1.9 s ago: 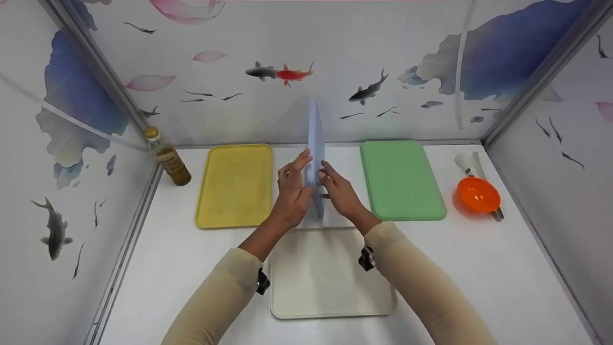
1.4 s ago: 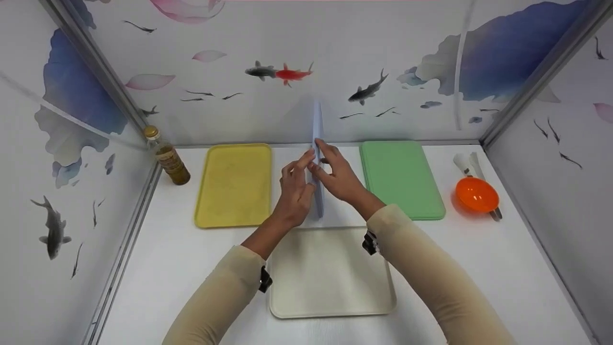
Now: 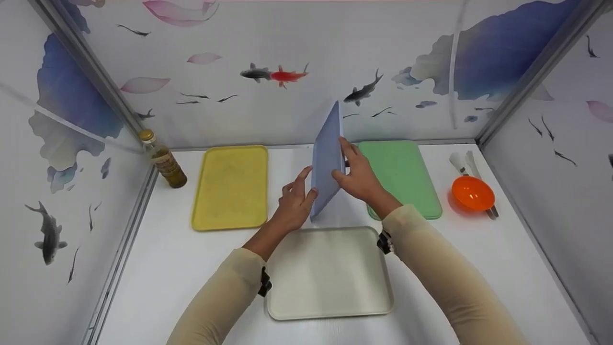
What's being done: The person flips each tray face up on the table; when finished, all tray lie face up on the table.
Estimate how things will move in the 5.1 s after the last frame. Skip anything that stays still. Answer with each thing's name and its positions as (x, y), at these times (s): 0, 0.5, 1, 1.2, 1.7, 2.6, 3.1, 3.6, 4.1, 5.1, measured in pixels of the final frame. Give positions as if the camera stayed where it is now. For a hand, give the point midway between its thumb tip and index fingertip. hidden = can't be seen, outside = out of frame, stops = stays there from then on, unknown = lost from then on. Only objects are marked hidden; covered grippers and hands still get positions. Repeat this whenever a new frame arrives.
blue tray: (327, 161) (326, 160) (320, 165) (317, 166) (315, 171) (312, 182) stops
left hand: (318, 178) (311, 184) (305, 187) (303, 188) (305, 198) (306, 205) stops
right hand: (342, 155) (354, 154) (352, 164) (342, 174) (338, 194) (337, 203) stops

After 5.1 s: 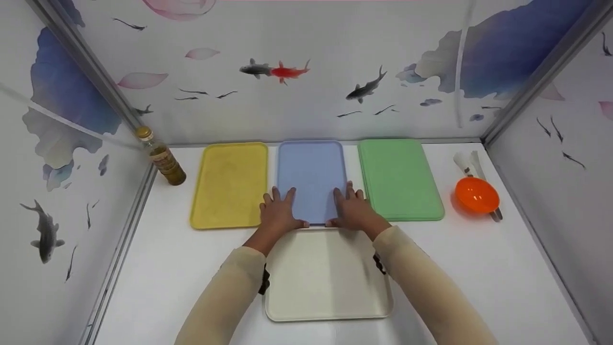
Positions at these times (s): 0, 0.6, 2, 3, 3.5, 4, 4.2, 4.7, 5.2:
green tray: (400, 178) (400, 178) (398, 178) (398, 174) (398, 165) (397, 161) (397, 159) stops
left hand: (306, 208) (326, 193) (387, 204) (387, 196) (389, 191) (392, 189) (394, 188) (404, 186) (410, 186)
right hand: (336, 207) (351, 194) (424, 199) (423, 198) (424, 196) (424, 195) (422, 196) (417, 194) (410, 185)

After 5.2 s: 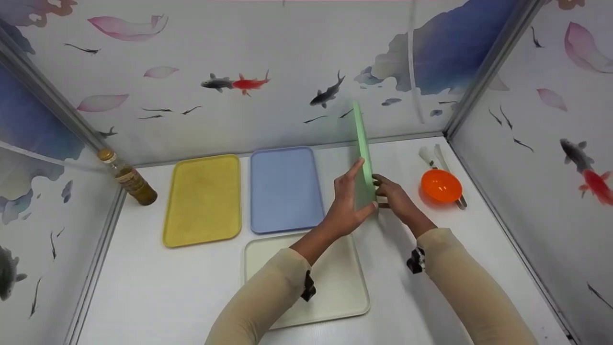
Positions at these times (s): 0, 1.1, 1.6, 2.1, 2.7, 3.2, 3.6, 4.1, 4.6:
green tray: (364, 156) (371, 157) (374, 156) (377, 154) (369, 158) (354, 158) (352, 162) (357, 176) (360, 181)
left hand: (373, 183) (374, 181) (374, 181) (366, 187) (350, 182) (345, 185) (350, 188) (354, 203) (356, 206)
right hand: (377, 182) (373, 157) (378, 157) (389, 151) (400, 154) (383, 168) (379, 185) (382, 197) (387, 201)

